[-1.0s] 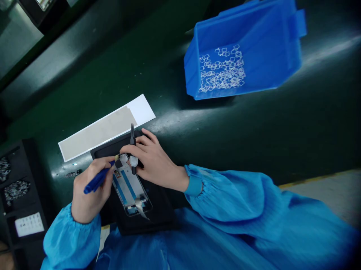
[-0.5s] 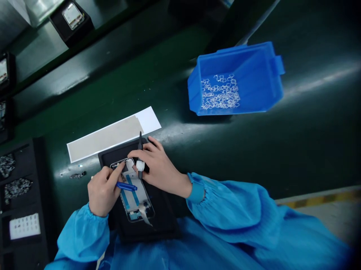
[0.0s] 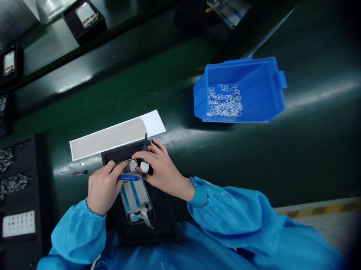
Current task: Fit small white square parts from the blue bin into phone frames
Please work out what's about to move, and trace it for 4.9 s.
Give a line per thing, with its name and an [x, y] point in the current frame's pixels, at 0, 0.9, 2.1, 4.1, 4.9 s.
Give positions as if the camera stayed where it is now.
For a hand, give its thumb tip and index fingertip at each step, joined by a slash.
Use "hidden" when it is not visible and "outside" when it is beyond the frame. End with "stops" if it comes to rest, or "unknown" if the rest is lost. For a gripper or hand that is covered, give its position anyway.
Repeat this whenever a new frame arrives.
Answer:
blue pen tool with cream tip: [127, 178] [123, 187] [123, 186] [187, 39] [105, 217]
black tweezers with white wrap: [145, 157] [135, 169] [145, 163] hidden [204, 142]
black tray with phone frame: [225, 12] [225, 12] [225, 12] [208, 11] [134, 183]
left hand: [119, 170]/[126, 162] [114, 175]/[122, 170] [115, 175]/[121, 170] [188, 38]/[169, 49] [106, 210]/[101, 186]
right hand: [141, 165]/[132, 160] [138, 167]/[121, 167] [131, 163]/[134, 166] unknown

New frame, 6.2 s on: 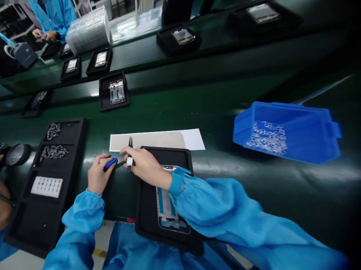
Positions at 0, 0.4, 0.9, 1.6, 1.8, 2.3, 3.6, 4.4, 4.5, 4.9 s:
blue pen tool with cream tip: [110, 164] [112, 166] [111, 165] [105, 192] [109, 187] [116, 174] [130, 171] [130, 168] [131, 167] [151, 161]
black tweezers with white wrap: [130, 155] [122, 156] [132, 156] [168, 185] [174, 188] [180, 178] [189, 173] [243, 171] [304, 160] [265, 162]
small square part: hidden hidden [117, 163] [145, 182] [150, 180] [156, 177] [167, 178] [165, 165] [165, 163] [176, 163]
left hand: [113, 162]/[113, 160] [113, 163]/[114, 161] [112, 164]/[112, 158] [104, 185]/[126, 191] [124, 181]/[128, 187] [126, 175]/[120, 170] [140, 172]/[131, 168] [144, 167]/[137, 166] [145, 166]/[138, 165] [163, 166]/[158, 157]
right hand: [129, 165]/[121, 155] [119, 163]/[114, 155] [121, 165]/[121, 156] [143, 183]/[148, 173] [147, 182]/[152, 172] [158, 178]/[161, 168] [170, 179]/[171, 160] [222, 161]/[235, 148] [268, 148]/[290, 138] [239, 149]/[244, 143]

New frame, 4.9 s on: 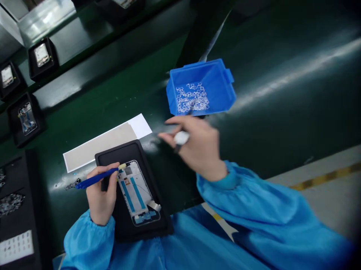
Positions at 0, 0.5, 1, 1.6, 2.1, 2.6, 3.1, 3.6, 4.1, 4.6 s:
blue pen tool with cream tip: [100, 176] [107, 172] [120, 179] [109, 172] [113, 169] [113, 172] [115, 171] [117, 175] [113, 173] [113, 172]
black tweezers with white wrap: [182, 136] [145, 154] stops
left hand: [115, 174]/[106, 169] [121, 171]/[116, 164] [129, 169]/[130, 166] [124, 168]/[122, 162] [125, 167]/[124, 161] [126, 167]/[126, 162] [127, 167]/[126, 161] [129, 167]/[129, 164] [127, 167]/[126, 163] [126, 168]/[125, 161]
right hand: [164, 131]/[164, 125] [143, 158]/[131, 150] [141, 159]/[131, 151] stops

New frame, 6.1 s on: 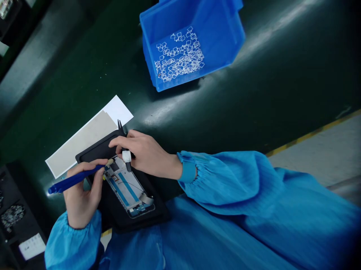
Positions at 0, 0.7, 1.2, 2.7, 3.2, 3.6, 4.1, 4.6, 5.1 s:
blue pen tool with cream tip: [78, 178] [87, 181] [92, 182] [88, 189] [93, 189] [88, 189] [88, 191] [72, 181] [79, 173]
left hand: [101, 170]/[93, 167] [106, 169]/[102, 167] [107, 169]/[104, 167] [107, 172]/[102, 170] [110, 171]/[107, 170] [107, 171]/[104, 169] [106, 173]/[105, 175] [99, 172]/[93, 169] [102, 169]/[97, 164]

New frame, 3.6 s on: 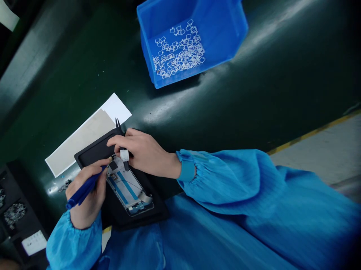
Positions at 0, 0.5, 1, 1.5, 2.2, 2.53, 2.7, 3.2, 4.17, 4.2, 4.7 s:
blue pen tool with cream tip: [86, 188] [86, 191] [70, 180] [77, 172] [85, 179] [90, 186] [84, 169] [68, 174] [87, 184] [87, 185] [94, 184]
left hand: [105, 170]/[102, 169] [105, 172]/[103, 175] [97, 171]/[90, 168] [100, 168]/[94, 163] [104, 169]/[104, 165] [105, 170]/[106, 169] [102, 166]/[99, 163] [92, 168]/[80, 169] [104, 170]/[102, 168] [105, 170]/[103, 168] [106, 170]/[107, 170]

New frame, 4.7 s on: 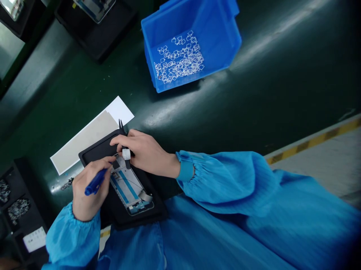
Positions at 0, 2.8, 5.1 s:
blue pen tool with cream tip: [97, 180] [116, 172] [94, 200]
black tweezers with white wrap: [125, 146] hidden [138, 144]
black tray with phone frame: [124, 181] [127, 189] [115, 172]
left hand: [109, 168]/[110, 167] [109, 177]/[110, 163] [93, 202]/[86, 188]

